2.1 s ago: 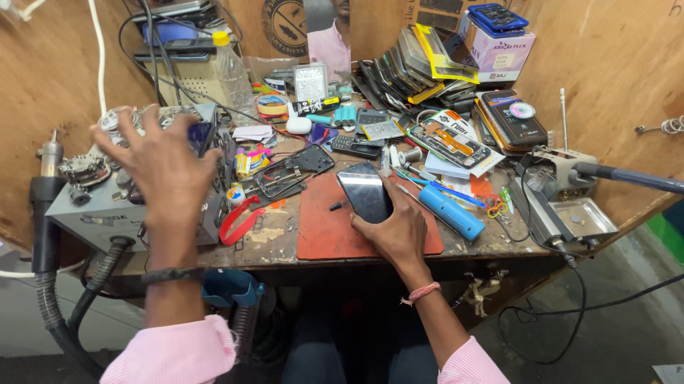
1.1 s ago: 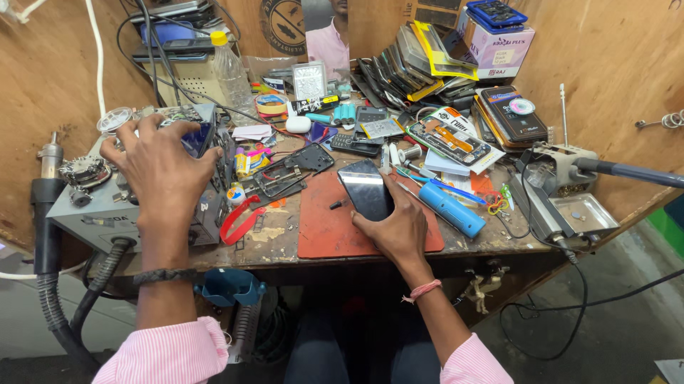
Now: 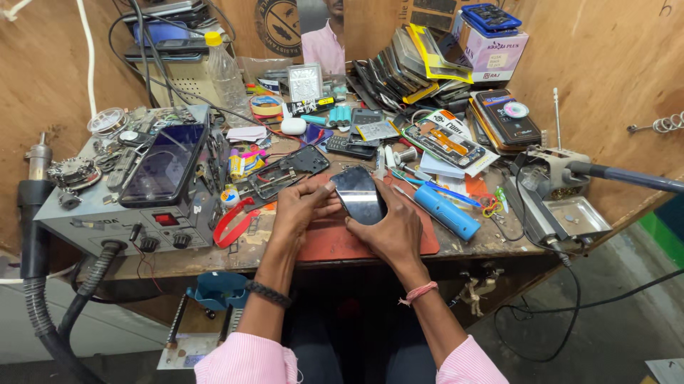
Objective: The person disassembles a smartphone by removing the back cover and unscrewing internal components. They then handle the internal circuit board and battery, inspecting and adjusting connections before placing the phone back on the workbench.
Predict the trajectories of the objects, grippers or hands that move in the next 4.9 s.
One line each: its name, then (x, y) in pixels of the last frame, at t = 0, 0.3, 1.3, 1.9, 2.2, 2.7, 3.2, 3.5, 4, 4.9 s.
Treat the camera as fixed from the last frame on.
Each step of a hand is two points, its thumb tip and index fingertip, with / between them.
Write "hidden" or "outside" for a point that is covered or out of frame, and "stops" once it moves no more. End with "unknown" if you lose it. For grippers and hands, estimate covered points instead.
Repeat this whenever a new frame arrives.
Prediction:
small SIM tray: hidden (325, 194) (328, 196) (266, 247) (198, 267) (189, 256) stops
left hand: (328, 185)/(329, 190) (319, 191)/(325, 194) (318, 194)/(324, 198) (252, 253)/(257, 251) (188, 274)/(189, 276) (182, 261)/(179, 268) (254, 246)/(250, 242) (327, 184)/(343, 182) (333, 182)/(351, 191) (332, 182)/(349, 183)
right hand: (348, 221)/(373, 176) (348, 223)/(372, 178) (351, 222)/(372, 180) (349, 220)/(372, 182) (350, 220)/(374, 181) (350, 220)/(376, 181) (356, 222)/(373, 184) (364, 229)/(367, 189) (358, 237)/(367, 176) (355, 238)/(366, 173)

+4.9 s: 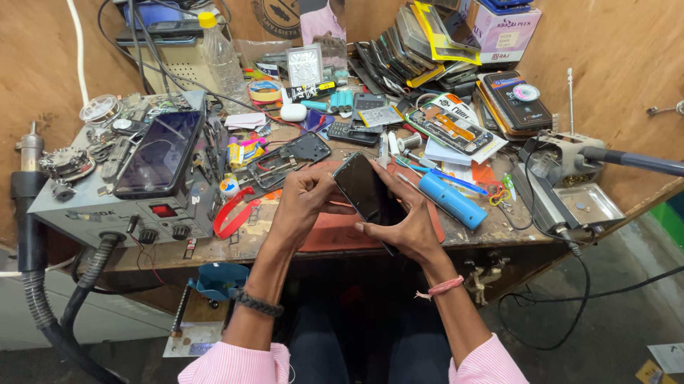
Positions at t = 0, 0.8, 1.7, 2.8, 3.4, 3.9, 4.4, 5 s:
smartphone with blue-white back: (366, 195) (366, 194) (370, 187) (393, 192) (354, 230) (365, 217) (366, 213) (364, 205)
blue cylindrical rotary tool: (452, 201) (452, 201) (452, 201) (452, 201) (452, 201) (449, 200) (446, 191) (441, 187)
left hand: (334, 171)/(352, 172) (332, 172)/(351, 177) (340, 181)/(352, 169) (302, 186)/(299, 165) (329, 244)/(335, 224) (332, 232)/(337, 212) (331, 231)/(339, 209) (338, 216)/(337, 201)
right hand: (358, 230)/(370, 162) (359, 230)/(370, 161) (354, 214)/(380, 178) (384, 205)/(378, 171) (353, 252)/(357, 211) (441, 210)/(463, 195) (468, 206)/(481, 193) (433, 197)/(451, 176)

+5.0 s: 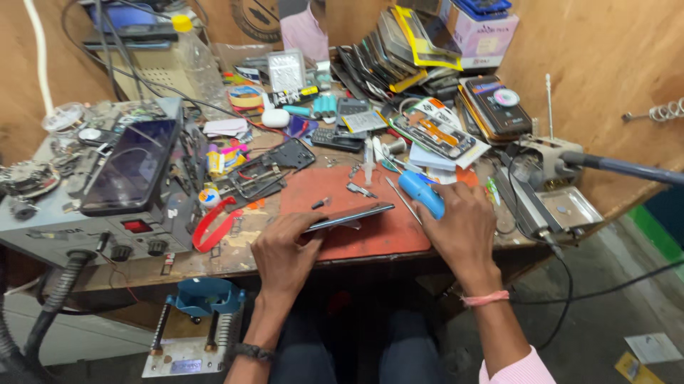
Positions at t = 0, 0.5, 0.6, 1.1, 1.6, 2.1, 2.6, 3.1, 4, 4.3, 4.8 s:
smartphone with blue-white back: (347, 218) (348, 215) (349, 215) (348, 220) (346, 221) (344, 219) (344, 218) (344, 220) (341, 210) (319, 200) (331, 199)
blue cylindrical rotary tool: (425, 196) (481, 168) (499, 167) (438, 212) (444, 219) stops
small metal blade: hidden hidden hidden hidden hidden hidden hidden hidden (387, 186) (386, 185) (368, 185)
left hand: (321, 230)/(320, 214) (320, 231)/(321, 215) (320, 231)/(321, 215) (318, 236)/(323, 218) (314, 235)/(321, 218) (315, 235)/(319, 218) (314, 236)/(319, 218) (315, 236)/(319, 219) (333, 218)/(328, 203) (308, 183)/(312, 180) (319, 170)/(326, 178)
right hand: (418, 207)/(434, 186) (477, 166)/(485, 161) (492, 167)/(497, 163) (428, 219)/(448, 204) (362, 164)/(358, 155) (345, 155)/(347, 152) (362, 174)/(358, 166) (357, 170)/(356, 171) (403, 204)/(397, 187) (406, 202)/(395, 193) (377, 185)/(373, 178)

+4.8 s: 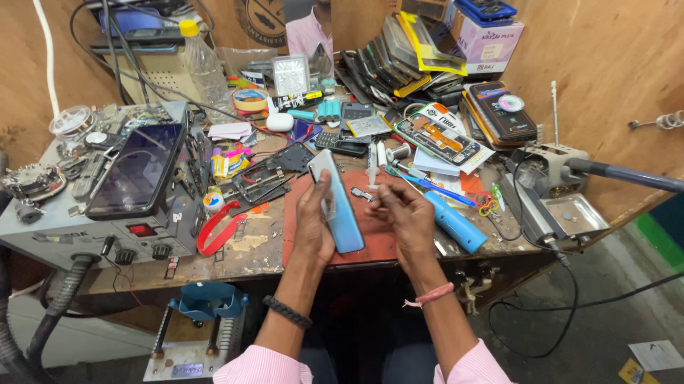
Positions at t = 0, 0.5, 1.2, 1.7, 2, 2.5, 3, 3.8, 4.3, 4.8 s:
smartphone with blue-white back: (337, 202) (333, 203) (332, 212) (334, 209) (334, 209) (326, 213) (332, 214) (335, 212) stops
small metal blade: (374, 188) (367, 191) (344, 191) (337, 195) (337, 194) (329, 192) hidden hidden hidden hidden
left hand: (325, 173)/(332, 180) (318, 170)/(329, 185) (311, 173)/(333, 190) (313, 172)/(333, 187) (313, 171)/(333, 187) (301, 173)/(333, 191) (307, 174)/(335, 191) (321, 178)/(338, 192) (333, 177)/(341, 183) (340, 179)/(344, 181)
right hand: (382, 188)/(378, 181) (377, 199)/(375, 191) (357, 196)/(355, 181) (345, 202)/(341, 189) (347, 198)/(343, 192) (342, 200)/(339, 188) (340, 199)/(339, 187) (342, 196)/(342, 185) (347, 196)/(347, 186) (353, 196)/(353, 185)

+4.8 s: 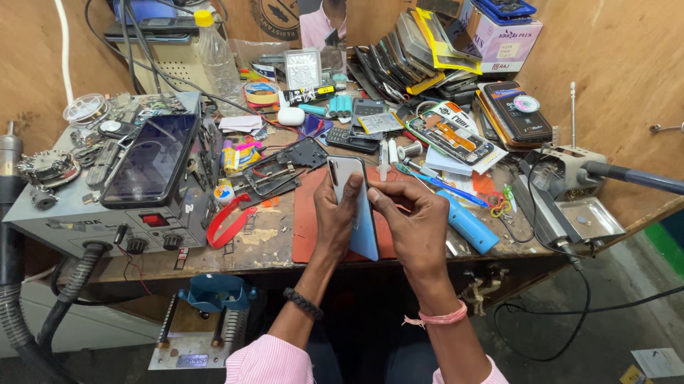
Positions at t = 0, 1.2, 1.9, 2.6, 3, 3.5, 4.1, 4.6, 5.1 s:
smartphone with blue-white back: (356, 208) (317, 221) (189, 336) hidden hidden hidden hidden (198, 314) (198, 314)
left hand: (356, 175)/(359, 178) (274, 208)/(315, 185) (202, 348)/(174, 329) (213, 307)/(202, 305) (217, 295)/(208, 295) (219, 347)/(213, 315) (355, 238)/(347, 243) (356, 225)/(351, 223) (355, 226)/(350, 223)
right hand: (370, 193)/(370, 182) (394, 213)/(394, 206) (393, 214)/(396, 207) (391, 213)/(397, 204) (392, 213)/(399, 204) (400, 212)/(402, 201) (420, 161)/(434, 151) (448, 156)/(472, 141) (442, 153)/(473, 127)

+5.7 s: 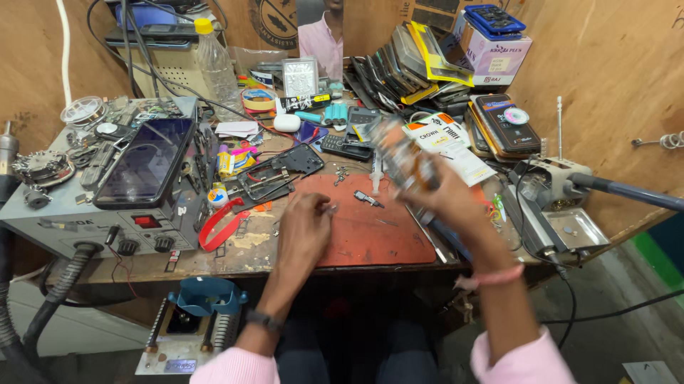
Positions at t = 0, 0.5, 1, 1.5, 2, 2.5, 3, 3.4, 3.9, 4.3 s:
opened phone with orange flex cable: (406, 165) (368, 207) (357, 202) (350, 202) (355, 214) (359, 214) (364, 212) stops
left hand: (329, 206)/(324, 197) (315, 167)/(314, 166) (333, 198)/(343, 194) (333, 207)/(337, 196) (334, 210)/(339, 198) (354, 204)/(352, 184) (362, 201)/(360, 191) (356, 201)/(358, 192) (359, 204)/(355, 197) (357, 209)/(356, 203)
right hand: (393, 196)/(416, 155) (361, 235)/(365, 202) (340, 230)/(362, 191) (332, 235)/(362, 189) (360, 204)/(351, 202) (360, 206)/(355, 199) (364, 207)/(361, 198) stops

